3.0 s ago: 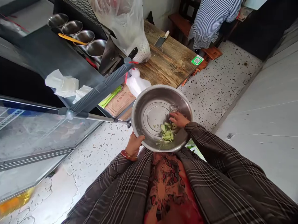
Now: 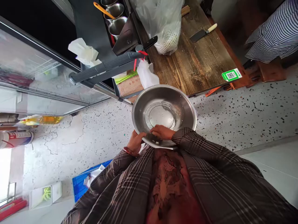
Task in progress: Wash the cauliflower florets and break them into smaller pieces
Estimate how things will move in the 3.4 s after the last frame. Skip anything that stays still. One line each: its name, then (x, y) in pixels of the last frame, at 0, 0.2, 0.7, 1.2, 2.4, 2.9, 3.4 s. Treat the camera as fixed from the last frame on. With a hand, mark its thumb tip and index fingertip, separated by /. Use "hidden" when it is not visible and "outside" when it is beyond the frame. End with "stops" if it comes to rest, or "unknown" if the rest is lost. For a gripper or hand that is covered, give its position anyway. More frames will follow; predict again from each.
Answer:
empty stainless steel basin: (164, 116) (162, 118) (153, 116) (145, 122) (45, 175) (6, 193) outside
left hand: (147, 134)/(145, 129) (146, 135)/(144, 132) (140, 133)/(138, 130) (132, 141)/(131, 139) (46, 197)/(47, 195) (10, 205)/(12, 206) outside
right hand: (153, 132)/(150, 132) (151, 141)/(152, 143) (178, 111)/(176, 115) (199, 101)/(195, 101) (35, 175)/(38, 174) outside outside

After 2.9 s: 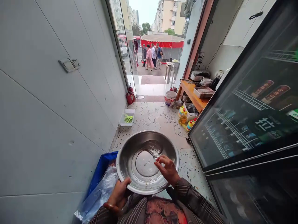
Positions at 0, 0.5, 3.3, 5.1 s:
empty stainless steel basin: (148, 162) (148, 111) (161, 60) (175, 58)
left hand: (133, 180)/(131, 176) (138, 116)/(137, 115) unknown
right hand: (156, 162)/(158, 167) (156, 112)/(157, 106) (164, 61)/(165, 62) (174, 62)/(175, 62)

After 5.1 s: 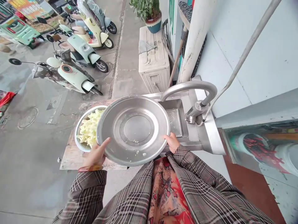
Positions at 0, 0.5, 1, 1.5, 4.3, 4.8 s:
empty stainless steel basin: (134, 130) (143, 121) (149, 120) (154, 120) (148, 117) (149, 117)
left hand: (114, 138)/(110, 134) (129, 137)/(127, 131) unknown
right hand: (163, 136)/(164, 134) (182, 121)/(184, 114) (171, 109)/(169, 109) (168, 108)/(167, 106) (158, 118)/(156, 117) (176, 117)/(173, 114)

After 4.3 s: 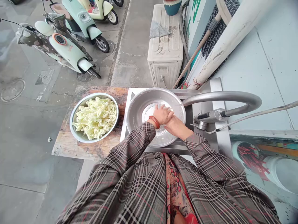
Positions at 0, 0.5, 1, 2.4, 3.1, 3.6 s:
empty stainless steel basin: (156, 116) (157, 116) (157, 118) (145, 107) (136, 106) (114, 108)
left hand: (173, 115)/(172, 115) (162, 110)/(161, 100) (137, 121)/(135, 119) (130, 136)/(124, 125) (123, 134)/(114, 123) (108, 144)/(105, 138)
right hand: (167, 119)/(165, 117) (187, 122)/(184, 117) (182, 129)/(185, 121) (169, 123)/(170, 120) (181, 123)/(182, 121) (164, 105)/(162, 106)

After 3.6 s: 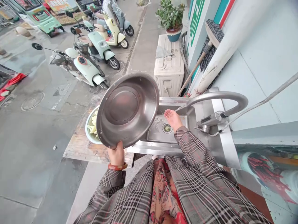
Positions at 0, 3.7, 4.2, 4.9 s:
empty stainless steel basin: (128, 110) hidden (124, 121) (127, 121)
right hand: (170, 110)/(169, 110) (196, 125)/(194, 124) (197, 126)/(198, 121) (198, 126)/(196, 124)

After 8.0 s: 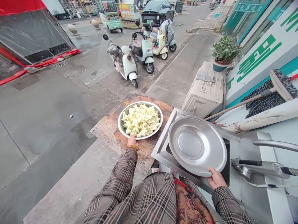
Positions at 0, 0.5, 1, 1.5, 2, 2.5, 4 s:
empty stainless steel basin: (197, 146) (196, 133) (190, 131) (183, 123) (157, 108) (148, 113) (167, 140)
steel basin of cauliflower florets: (140, 120) (131, 135) (129, 138) (127, 138) (116, 156) (116, 158) hidden
left hand: (138, 134)/(135, 131) (124, 153)/(121, 146) (124, 155)/(121, 149) (125, 156)/(121, 152) (117, 176)/(114, 170) (116, 180)/(113, 173) (170, 218)/(170, 199)
right hand: (207, 168)/(210, 166) (195, 163)/(195, 161) (193, 155)/(195, 155) (190, 145)/(193, 145) (166, 122)/(167, 120) (156, 124)/(156, 124) outside

